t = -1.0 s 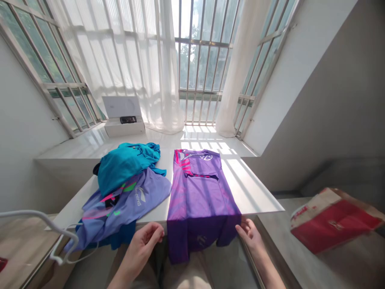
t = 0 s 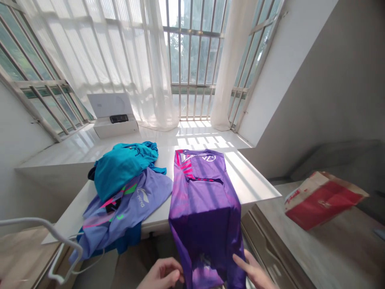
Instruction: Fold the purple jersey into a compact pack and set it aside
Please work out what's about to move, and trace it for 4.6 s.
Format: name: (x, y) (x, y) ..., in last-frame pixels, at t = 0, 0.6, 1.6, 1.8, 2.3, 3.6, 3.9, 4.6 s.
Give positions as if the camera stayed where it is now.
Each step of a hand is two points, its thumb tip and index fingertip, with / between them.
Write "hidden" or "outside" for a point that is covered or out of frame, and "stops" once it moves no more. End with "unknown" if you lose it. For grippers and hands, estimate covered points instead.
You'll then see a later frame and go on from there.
purple jersey: (206, 215) (204, 212) hidden hidden (210, 211) (200, 176) (202, 199) (203, 177)
left hand: (181, 272)/(184, 276) (187, 255)/(187, 251) unknown
right hand: (234, 253)/(229, 247) (236, 226)/(234, 219) unknown

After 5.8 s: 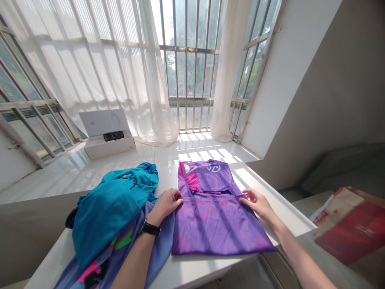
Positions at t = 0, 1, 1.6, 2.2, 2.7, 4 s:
left hand: (182, 200)/(181, 200) (179, 194)/(181, 191) (177, 194)/(180, 191) (177, 193)/(181, 192) (183, 191)/(187, 191) (202, 211)/(201, 197)
right hand: (238, 199)/(241, 194) (242, 193)/(243, 193) stops

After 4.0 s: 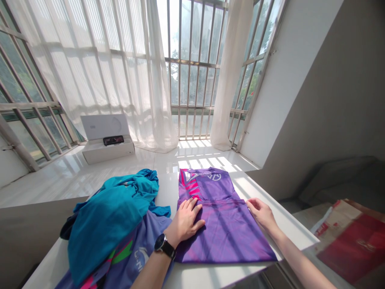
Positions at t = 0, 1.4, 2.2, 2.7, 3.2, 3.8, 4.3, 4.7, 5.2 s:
purple jersey: (217, 218) (210, 210) (215, 222) (223, 228) (233, 238) (222, 218) (220, 214) (220, 213) (219, 210)
left hand: (204, 222)/(203, 207) (221, 250)/(217, 216) (199, 278)/(200, 254) unknown
right hand: (246, 202)/(247, 204) (246, 250)/(237, 225) (261, 275)/(255, 253) unknown

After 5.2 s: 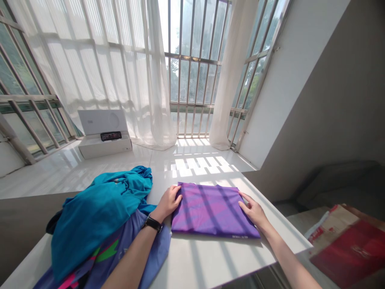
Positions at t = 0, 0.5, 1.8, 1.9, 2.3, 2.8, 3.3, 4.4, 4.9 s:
purple jersey: (212, 210) (209, 208) (214, 215) (206, 204) (203, 204) (194, 196) (194, 196) (194, 193) (193, 191)
left hand: (181, 194)/(183, 187) (184, 197)/(185, 187) (201, 221)/(205, 209) (196, 212)/(198, 201) (206, 220)/(202, 208) (195, 210)/(196, 199) (189, 221)/(186, 218) (199, 223)/(199, 222) (196, 212)/(195, 213)
right hand: (239, 201)/(237, 193) (246, 198)/(242, 203) (236, 202)/(236, 201) (236, 201)/(236, 197) (236, 203)/(236, 199) (217, 218)/(214, 207) (212, 218)/(208, 217) (214, 216)/(212, 214) (213, 216)/(206, 213)

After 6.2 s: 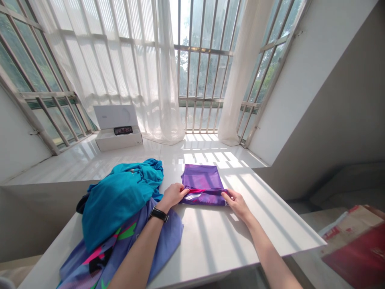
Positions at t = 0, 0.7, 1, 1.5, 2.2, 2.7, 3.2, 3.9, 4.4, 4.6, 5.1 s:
left hand: (189, 189)/(182, 197) (189, 191)/(183, 197) (190, 190)/(190, 184) (193, 191)/(195, 193) (193, 190)/(194, 194) (191, 190)/(191, 192) (200, 192)/(201, 193) (212, 206)/(208, 199) (192, 191)/(196, 193) (213, 209)/(210, 205) (192, 199)/(192, 195)
right hand: (222, 192)/(222, 198) (223, 190)/(228, 199) (221, 192)/(221, 185) (218, 192)/(217, 190) (218, 190)/(221, 197) (217, 189)/(222, 193) (218, 193)/(220, 196) (220, 190)/(219, 195) (213, 199)/(207, 199) (217, 192)/(216, 195) (224, 189)/(222, 188)

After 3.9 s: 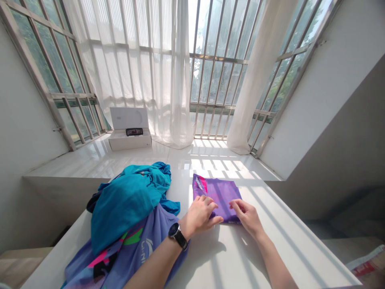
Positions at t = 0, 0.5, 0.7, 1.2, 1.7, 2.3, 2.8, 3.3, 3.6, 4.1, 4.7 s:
purple jersey: (218, 198) (215, 197) (213, 195) (207, 190) (204, 192) stops
left hand: (222, 220)/(218, 211) (201, 200)/(205, 203) (222, 223)/(220, 217) (200, 209)/(199, 205) (208, 213)/(204, 206) (212, 208)/(209, 211) (211, 205)/(209, 208) stops
right hand: (231, 203)/(229, 208) (223, 212)/(217, 210) (228, 205)/(226, 208) (235, 202)/(232, 200) (225, 210)/(221, 209) (228, 207)/(226, 206) (220, 211)/(221, 209) stops

